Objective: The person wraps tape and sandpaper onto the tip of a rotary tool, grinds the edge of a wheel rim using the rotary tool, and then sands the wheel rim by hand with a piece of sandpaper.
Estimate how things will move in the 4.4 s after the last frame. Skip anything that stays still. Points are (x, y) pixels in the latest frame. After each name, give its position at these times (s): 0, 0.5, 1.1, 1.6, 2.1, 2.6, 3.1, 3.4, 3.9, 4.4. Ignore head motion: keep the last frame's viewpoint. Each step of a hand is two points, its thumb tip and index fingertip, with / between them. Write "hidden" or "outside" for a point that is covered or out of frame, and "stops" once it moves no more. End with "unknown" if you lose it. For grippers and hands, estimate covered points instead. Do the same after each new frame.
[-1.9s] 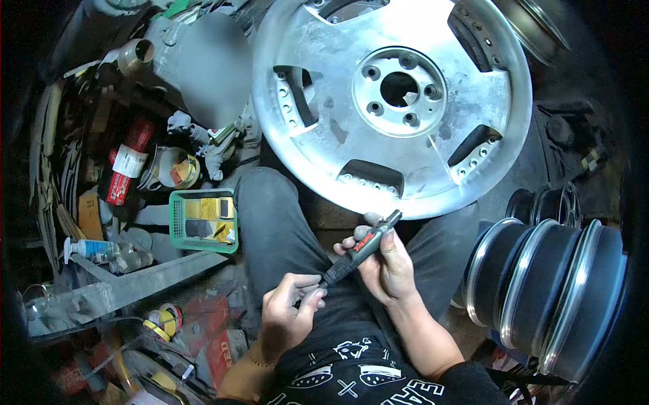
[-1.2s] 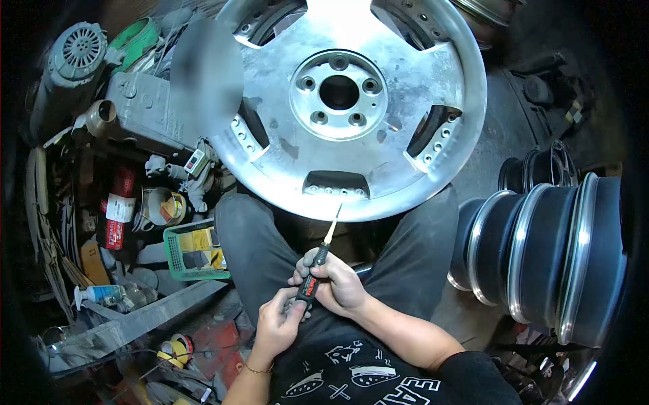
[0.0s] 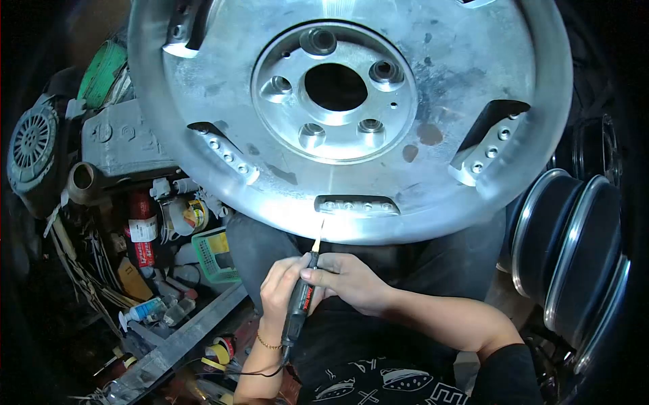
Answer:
black rotary tool with red label: (303, 292) (304, 280) (307, 277) (310, 277) (309, 276) (312, 277) (313, 277) stops
left hand: (323, 284)/(305, 257) (319, 264)/(308, 240) (320, 260)/(310, 237) (321, 256)/(314, 237) (320, 255)/(311, 236) (321, 255)/(314, 237) (323, 255)/(316, 237) (323, 255)/(315, 237) stops
right hand: (304, 271)/(302, 284) (307, 258)/(309, 272) (311, 253)/(311, 268) (315, 248)/(316, 269) (314, 247)/(315, 270) (317, 249)/(317, 270) (316, 248)/(316, 269) (318, 247)/(316, 268) stops

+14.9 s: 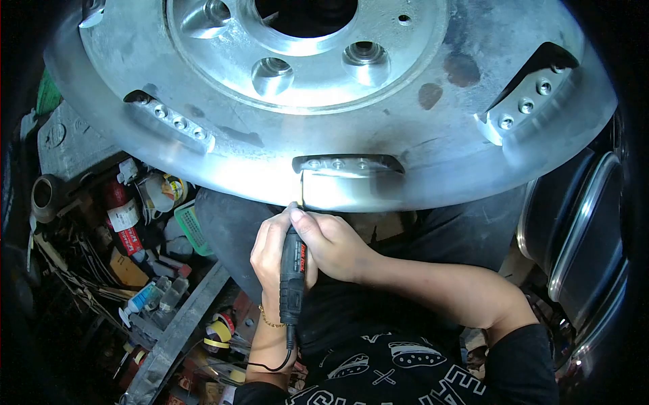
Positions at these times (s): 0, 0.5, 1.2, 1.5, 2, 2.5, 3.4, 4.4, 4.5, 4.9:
black rotary tool with red label: (293, 260) (300, 261) (390, 280) (392, 274) (395, 268) (389, 269) (387, 267) (377, 266) (379, 266) (382, 266)
left hand: (312, 235)/(293, 210) (316, 236)/(301, 210) (389, 251)/(385, 216) (391, 248)/(388, 212) (392, 246)/(386, 207) (382, 243)/(384, 209) (389, 248)/(386, 211) (376, 243)/(375, 207) (378, 243)/(377, 207) (386, 243)/(380, 206)
right hand: (298, 211)/(296, 239) (304, 214)/(300, 239) (402, 244)/(377, 240) (407, 239)/(382, 247) (410, 230)/(384, 242) (405, 225)/(379, 245) (406, 217)/(387, 233) (400, 209)/(387, 229) stops

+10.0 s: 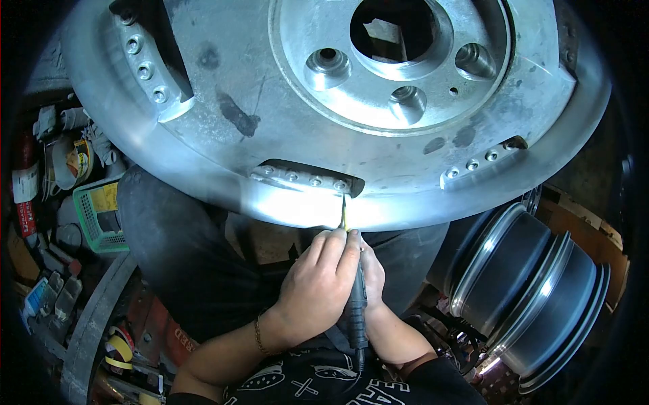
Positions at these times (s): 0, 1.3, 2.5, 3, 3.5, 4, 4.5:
black rotary tool with red label: (356, 288) (350, 289) (341, 277) (317, 268) (303, 262) (311, 267) (321, 273)
left hand: (347, 273)/(357, 232) (342, 268)/(354, 232) (339, 259)/(345, 226) (331, 249)/(328, 217) (327, 236)/(321, 213) (328, 239)/(326, 217) (333, 244)/(330, 220)
right hand: (365, 240)/(340, 232) (361, 240)/(337, 236) (359, 233)/(334, 231) (349, 225)/(323, 232) (342, 223)/(319, 238) stops

